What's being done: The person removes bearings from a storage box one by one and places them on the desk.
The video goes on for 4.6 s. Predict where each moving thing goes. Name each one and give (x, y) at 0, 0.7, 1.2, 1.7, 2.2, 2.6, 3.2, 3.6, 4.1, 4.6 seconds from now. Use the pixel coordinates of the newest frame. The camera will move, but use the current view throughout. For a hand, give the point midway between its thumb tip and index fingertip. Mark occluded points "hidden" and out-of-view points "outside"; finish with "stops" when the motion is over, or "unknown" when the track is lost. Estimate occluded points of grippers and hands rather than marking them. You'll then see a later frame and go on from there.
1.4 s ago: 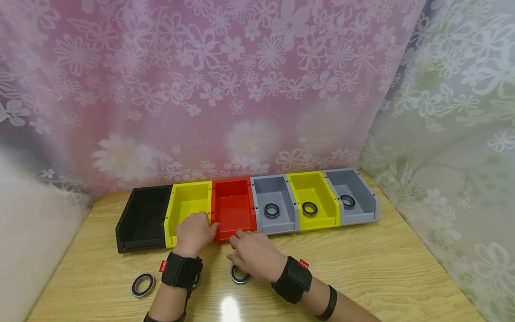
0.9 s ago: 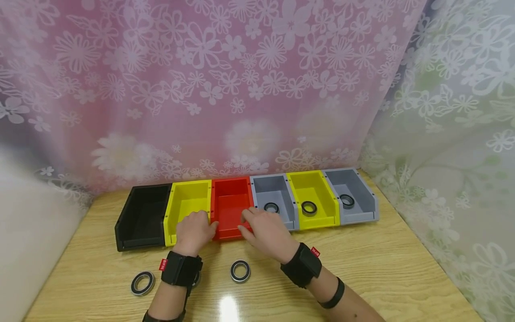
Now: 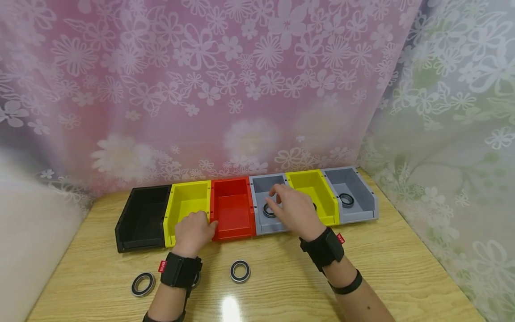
left hand: (216, 228) (233, 222) (254, 218) (262, 216) stops
right hand: (271, 199) (277, 197) (278, 197) (277, 198) (275, 200) (271, 203) (268, 207) (268, 210) (270, 213) (274, 215)

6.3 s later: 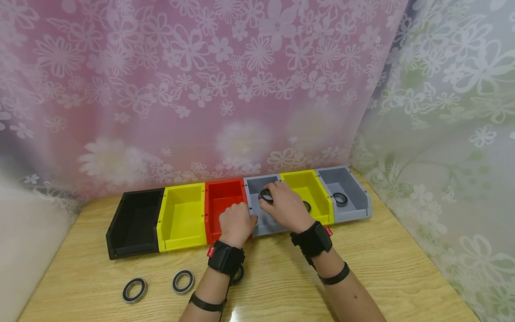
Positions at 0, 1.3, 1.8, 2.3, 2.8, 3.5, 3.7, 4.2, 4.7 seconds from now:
black and silver ring bearing: (267, 196) (274, 235) (275, 252) (275, 255) (272, 261) stops
right hand: (266, 196) (273, 236) (275, 254) (275, 257) (272, 264) stops

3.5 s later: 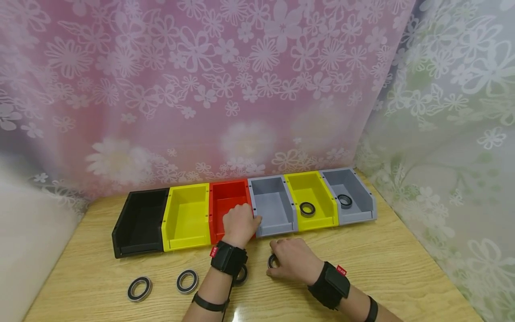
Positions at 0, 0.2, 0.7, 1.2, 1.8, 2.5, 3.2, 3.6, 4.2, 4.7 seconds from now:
left hand: (259, 220) (259, 220) (259, 221) (259, 220) (260, 221) (260, 221) (259, 221) (260, 222) (272, 204) (294, 207)
right hand: (276, 265) (276, 265) (276, 265) (276, 266) (278, 213) (282, 197) (305, 186) (311, 186) stops

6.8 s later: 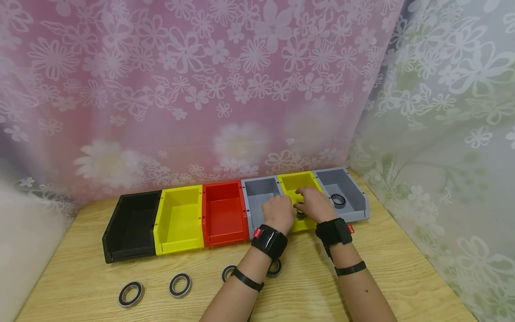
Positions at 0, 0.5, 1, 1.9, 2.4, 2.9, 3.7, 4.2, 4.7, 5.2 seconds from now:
black and silver ring bearing: (300, 211) (299, 210) (299, 209) (300, 208) (301, 203) (301, 198) (304, 193) (307, 193) (318, 198) (318, 227)
right hand: (299, 199) (299, 204) (303, 210) (303, 210) (301, 206) (302, 199) (305, 193) (305, 192) (314, 195) (316, 229)

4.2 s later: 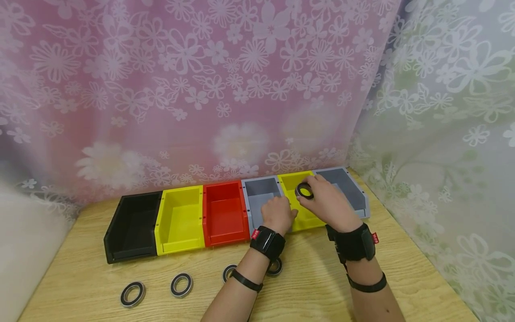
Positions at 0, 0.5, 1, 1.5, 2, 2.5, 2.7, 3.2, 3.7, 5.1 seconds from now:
black and silver ring bearing: (305, 191) (316, 195) (317, 226) (319, 252) (316, 257) (316, 259) stops
right hand: (304, 191) (313, 194) (315, 227) (319, 255) (318, 260) (317, 262) (317, 262) (317, 262) (315, 260) (334, 172)

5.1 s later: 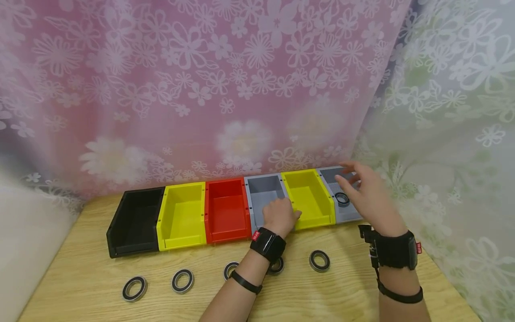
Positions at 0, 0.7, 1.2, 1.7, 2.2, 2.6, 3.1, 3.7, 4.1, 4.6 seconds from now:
left hand: (298, 215) (311, 198) (337, 202) (338, 206) stops
right hand: (339, 172) (353, 175) (351, 175) (349, 176) (344, 191) (341, 197) stops

